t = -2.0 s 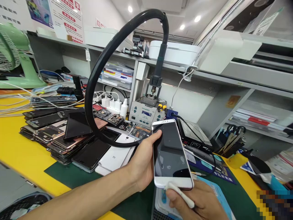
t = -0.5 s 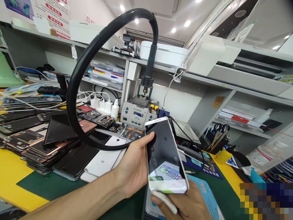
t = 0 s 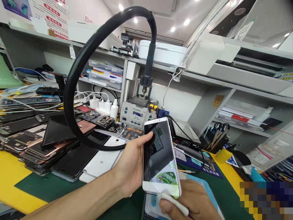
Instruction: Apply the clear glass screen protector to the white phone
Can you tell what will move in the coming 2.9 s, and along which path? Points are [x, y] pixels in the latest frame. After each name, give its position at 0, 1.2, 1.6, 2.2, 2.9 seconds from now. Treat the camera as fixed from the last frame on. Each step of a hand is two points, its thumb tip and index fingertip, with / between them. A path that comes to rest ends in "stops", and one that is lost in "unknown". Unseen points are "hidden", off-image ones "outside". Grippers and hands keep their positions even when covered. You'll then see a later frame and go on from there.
white smartphone: [160, 157] [165, 173] [171, 175] [176, 176] [164, 170]
folded white cleaning cloth: [174, 203] [186, 195] [196, 170] [202, 162] [214, 166]
left hand: [155, 134]/[167, 136] [167, 146]/[174, 150] [172, 150]/[181, 152] [171, 146]/[190, 160] [159, 150]/[161, 148]
right hand: [164, 200]/[168, 214] [179, 192]/[191, 214] [191, 164]/[192, 175] [193, 153]/[198, 171] [213, 159]/[205, 180]

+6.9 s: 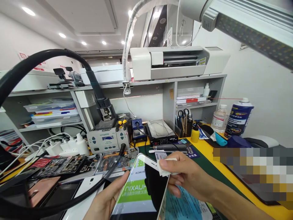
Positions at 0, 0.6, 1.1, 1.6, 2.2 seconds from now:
white smartphone: [142, 193] [135, 189] [133, 189] [130, 192] [124, 183]
folded white cleaning cloth: [167, 166] [163, 162] [155, 176] [153, 182] [148, 205]
left hand: [127, 175]/[132, 164] [129, 167]/[140, 163] [129, 162]/[144, 163] [126, 160]/[140, 158] [116, 157]/[137, 165]
right hand: [159, 160]/[179, 180] [155, 157]/[175, 183] [147, 171]/[168, 203] [143, 181]/[170, 213] [132, 211]/outside

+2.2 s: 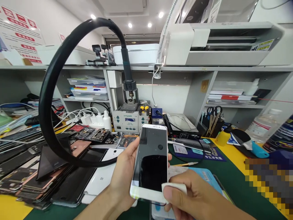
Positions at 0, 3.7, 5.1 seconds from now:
white smartphone: [152, 163] [149, 153] [146, 149]
folded white cleaning cloth: [174, 189] [152, 194] hidden
left hand: [144, 137]/[166, 150] [135, 138]/[157, 140] [130, 133]/[160, 137]
right hand: [161, 188]/[170, 214] [149, 192]/[161, 215] unknown

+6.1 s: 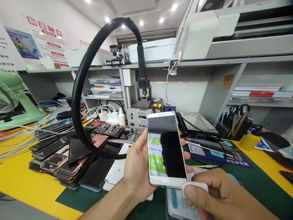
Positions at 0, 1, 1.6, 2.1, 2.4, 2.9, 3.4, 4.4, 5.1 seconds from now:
white smartphone: [166, 149] [161, 147] [180, 144] [193, 143] [186, 144] [183, 145] [165, 135] [156, 130] [156, 130]
folded white cleaning cloth: hidden [201, 189] [201, 189] [201, 189] [201, 189] [201, 189] [203, 190] [186, 144] hidden
left hand: [150, 130]/[180, 134] [149, 129]/[172, 132] [165, 125]/[193, 132] [170, 124]/[215, 135] [165, 125]/[206, 135] [162, 125]/[201, 136] [150, 122]/[172, 120] [143, 118]/[161, 113] [143, 118]/[162, 114]

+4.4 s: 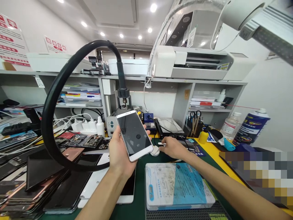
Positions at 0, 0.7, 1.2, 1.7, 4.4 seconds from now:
white smartphone: [134, 134] [134, 135] [142, 137] [158, 144] [168, 139]
left hand: [123, 125]/[139, 119] [123, 124]/[140, 120] [129, 127]/[148, 127] [149, 133]/[160, 135] [132, 139]/[142, 141]
right hand: [158, 146]/[160, 144] [150, 149]/[151, 146] [156, 138]/[151, 154] [162, 159]/[160, 158] [173, 154]/[168, 156]

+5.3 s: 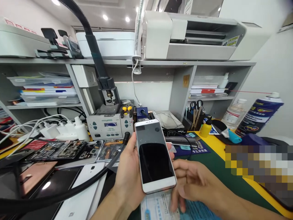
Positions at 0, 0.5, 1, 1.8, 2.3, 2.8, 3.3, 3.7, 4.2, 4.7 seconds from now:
white smartphone: [154, 155] [156, 156] [157, 156] [152, 155] [153, 157] [153, 156] [149, 154] stops
left hand: [140, 132]/[170, 143] [140, 133]/[170, 143] [141, 133]/[171, 142] [134, 132]/[171, 148] [133, 133]/[170, 149] [137, 134]/[168, 145] [133, 132]/[163, 139] [133, 133]/[162, 140] stops
right hand: [173, 189]/[161, 180] [172, 191]/[166, 186] [169, 191]/[165, 186] unknown

